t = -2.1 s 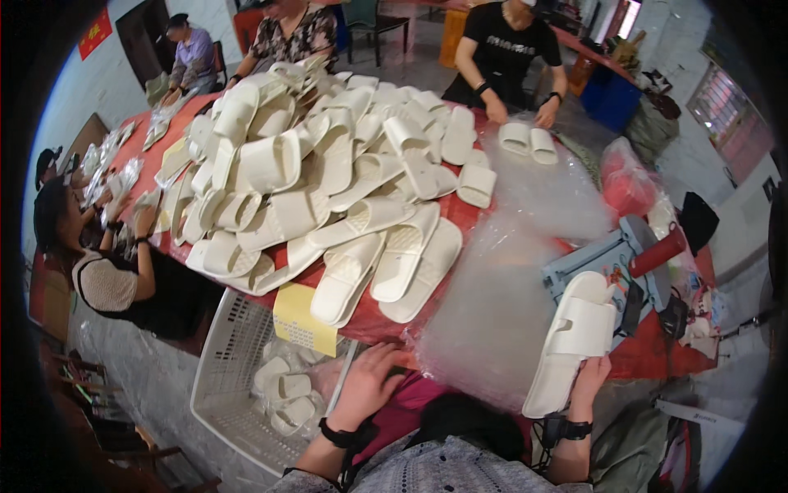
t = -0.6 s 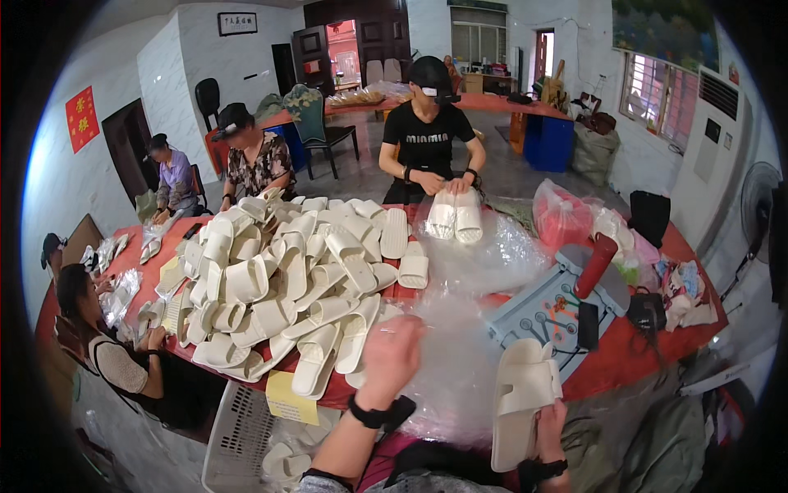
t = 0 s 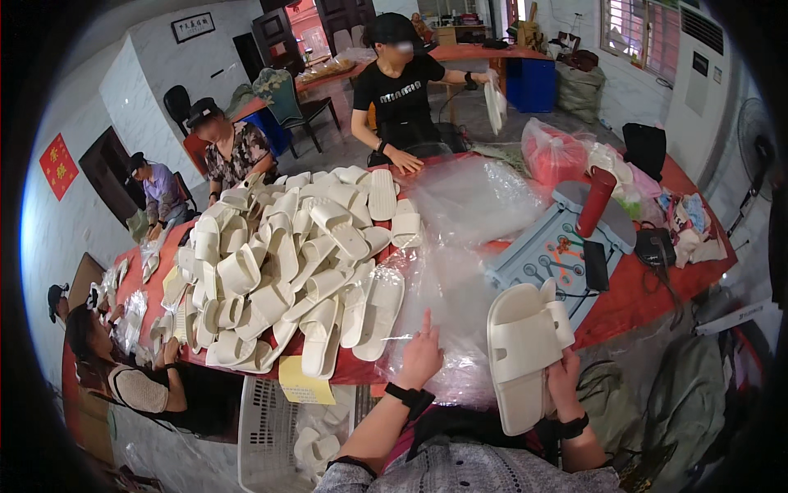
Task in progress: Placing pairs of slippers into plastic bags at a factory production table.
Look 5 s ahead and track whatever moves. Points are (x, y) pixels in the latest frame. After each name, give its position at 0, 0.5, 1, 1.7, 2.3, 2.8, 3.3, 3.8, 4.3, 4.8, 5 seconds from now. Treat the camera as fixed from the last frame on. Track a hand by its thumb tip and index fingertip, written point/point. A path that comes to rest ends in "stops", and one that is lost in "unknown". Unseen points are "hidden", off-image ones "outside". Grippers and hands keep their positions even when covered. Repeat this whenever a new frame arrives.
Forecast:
pair of white slippers: (526, 351) (480, 355) (504, 353) (493, 393) (507, 372) (503, 375) (504, 362) (500, 372) (496, 371) (505, 367) (501, 362)
clear plastic bag: (441, 323) (437, 311) (433, 313) (449, 307) (435, 314) (436, 315) (429, 308) (432, 313) stops
left hand: (437, 350)/(437, 333) (470, 363)/(456, 334) (465, 379)/(465, 350) (445, 328)/(455, 329) (456, 335)/(463, 320) (456, 341)/(460, 325) (467, 349)/(477, 326) (452, 356)/(453, 333) (457, 384)/(455, 341) (460, 359)/(471, 336) (474, 350)/(474, 331)
right hand: (549, 351)/(544, 344) (498, 348)/(497, 342) (524, 348)/(520, 342) (505, 394)/(498, 383) (511, 375)/(516, 369) (510, 374)/(512, 366) (508, 363)/(509, 356) (508, 367)/(512, 364) (507, 364)/(511, 361) (510, 362)/(517, 362) (503, 367)/(509, 364)

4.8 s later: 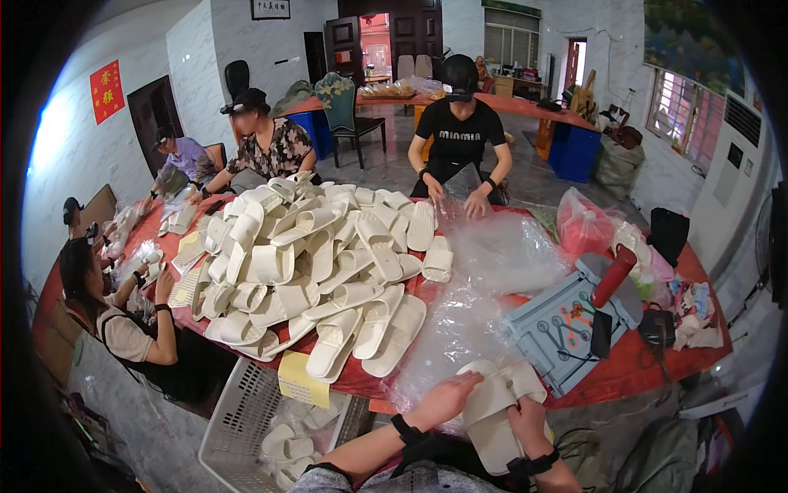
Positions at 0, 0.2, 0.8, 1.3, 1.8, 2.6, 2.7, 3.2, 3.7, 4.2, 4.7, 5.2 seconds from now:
pair of white slippers: (501, 409) (500, 404) (490, 391) (455, 352) (459, 359) (437, 357) (419, 355) (241, 423) (287, 449) stops
clear plastic bag: (453, 348) (453, 347) (464, 354) (459, 360) (460, 367) (443, 361) (428, 358) (248, 421) (289, 445) stops
white slipper: (377, 322) (377, 322) (377, 322) (377, 322) (377, 322) (377, 322) (377, 322) (377, 322) (377, 322) (382, 320) (393, 326) (393, 332)
pair of white slippers: (334, 345) (334, 345) (334, 345) (334, 345) (334, 345) (334, 345) (334, 345) (334, 345) (334, 345) (334, 345) (334, 345) (326, 362)
left hand: (466, 392)/(483, 373) (482, 386)/(486, 368) (510, 393)/(515, 386) (486, 418)/(491, 412) (441, 391)/(422, 394) (441, 413)/(436, 393) (415, 420)/(410, 397) (256, 434)/(262, 431) (331, 375)/(331, 372) (372, 340)/(373, 336) (387, 346)/(388, 345) (330, 384)/(311, 348)
right hand: (508, 405)/(515, 407) (503, 408)/(509, 406) (492, 401)/(500, 401) (454, 372)/(461, 358) (531, 389)/(527, 399) (465, 403)/(470, 387) (452, 418)/(454, 401) (468, 384)/(476, 368) (464, 394)/(473, 374) stops

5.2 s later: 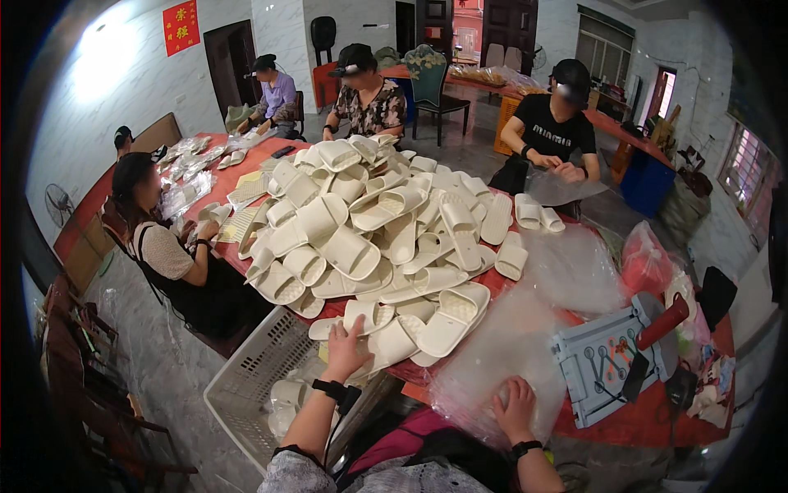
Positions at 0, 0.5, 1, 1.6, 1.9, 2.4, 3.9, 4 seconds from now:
pair of white slippers: (373, 334) (375, 338) (362, 346) (537, 381) (531, 383) (494, 370) (511, 368) (511, 368)
left hand: (369, 355)/(361, 315) (372, 348)/(375, 336) (353, 356)/(351, 347) (516, 405)/(516, 371) (506, 420)/(502, 385) (471, 378)/(463, 365) (485, 397)/(503, 375) (483, 395)/(504, 374)
right hand: (497, 399)/(511, 383) (497, 397)/(511, 380) (500, 398)/(515, 381) (536, 397)/(541, 389) (531, 398)/(544, 386) (505, 393)/(524, 380) (520, 392)/(534, 370) (518, 393)/(533, 370)

